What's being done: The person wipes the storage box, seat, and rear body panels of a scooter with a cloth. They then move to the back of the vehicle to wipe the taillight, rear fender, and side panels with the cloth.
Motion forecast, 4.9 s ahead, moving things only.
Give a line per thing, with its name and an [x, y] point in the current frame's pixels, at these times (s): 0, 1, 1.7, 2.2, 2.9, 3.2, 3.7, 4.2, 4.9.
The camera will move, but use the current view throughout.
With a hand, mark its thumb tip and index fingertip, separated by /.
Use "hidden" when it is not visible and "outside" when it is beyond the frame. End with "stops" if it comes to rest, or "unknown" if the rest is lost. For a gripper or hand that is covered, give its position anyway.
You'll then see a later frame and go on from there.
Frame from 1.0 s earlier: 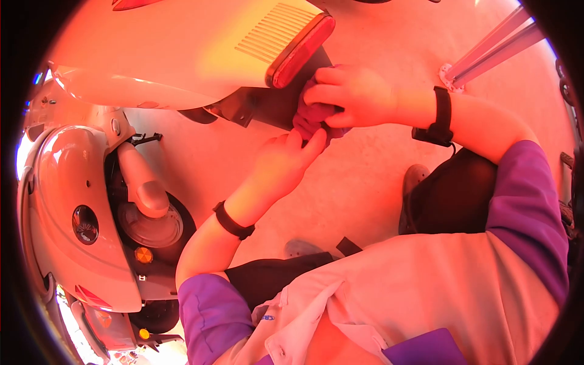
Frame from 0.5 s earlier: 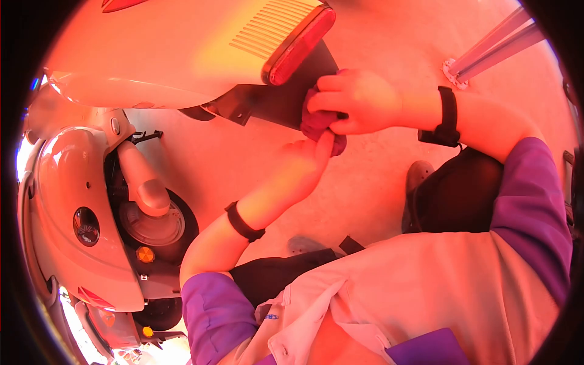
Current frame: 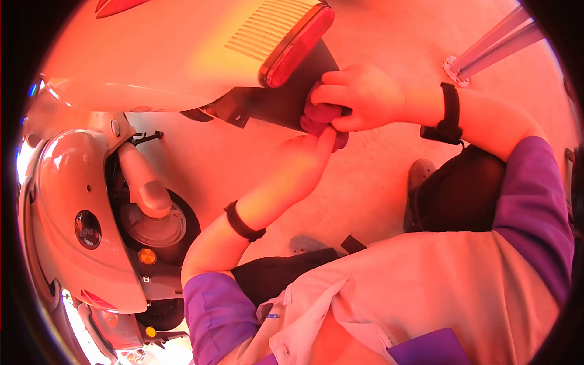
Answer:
purple cleaning cloth: [322, 119] [317, 85] [340, 123] [341, 121] [334, 125] [338, 69] [339, 92] [303, 48] outside
left hand: [319, 150]/[327, 130] [306, 134]/[314, 113] [322, 165]/[334, 150] [325, 155]/[335, 140] [320, 161]/[328, 149] [328, 144]/[338, 127] [279, 184]/[296, 154] [187, 67]/[198, 59] outside
right hand: [336, 118]/[318, 100] [333, 58]/[308, 30] [357, 122]/[341, 110] [348, 111]/[337, 104] [347, 120]/[327, 115] [346, 47]/[331, 28] [360, 79]/[341, 64] [330, 34]/[322, 9] outside

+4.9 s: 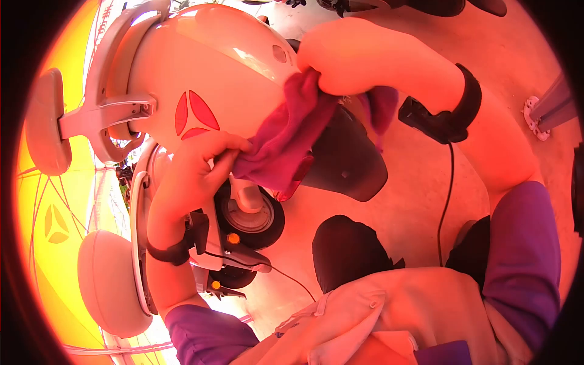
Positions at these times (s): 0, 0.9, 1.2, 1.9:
purple cleaning cloth: [290, 130] [281, 82] [291, 107] [341, 107]
left hand: [229, 153]/[241, 144] [246, 97]/[254, 82] [257, 124]/[263, 111] [346, 173]/[361, 154]
right hand: [326, 76]/[310, 70] [292, 68]/[291, 60] [306, 99]/[299, 85] [333, 114]/[324, 99]

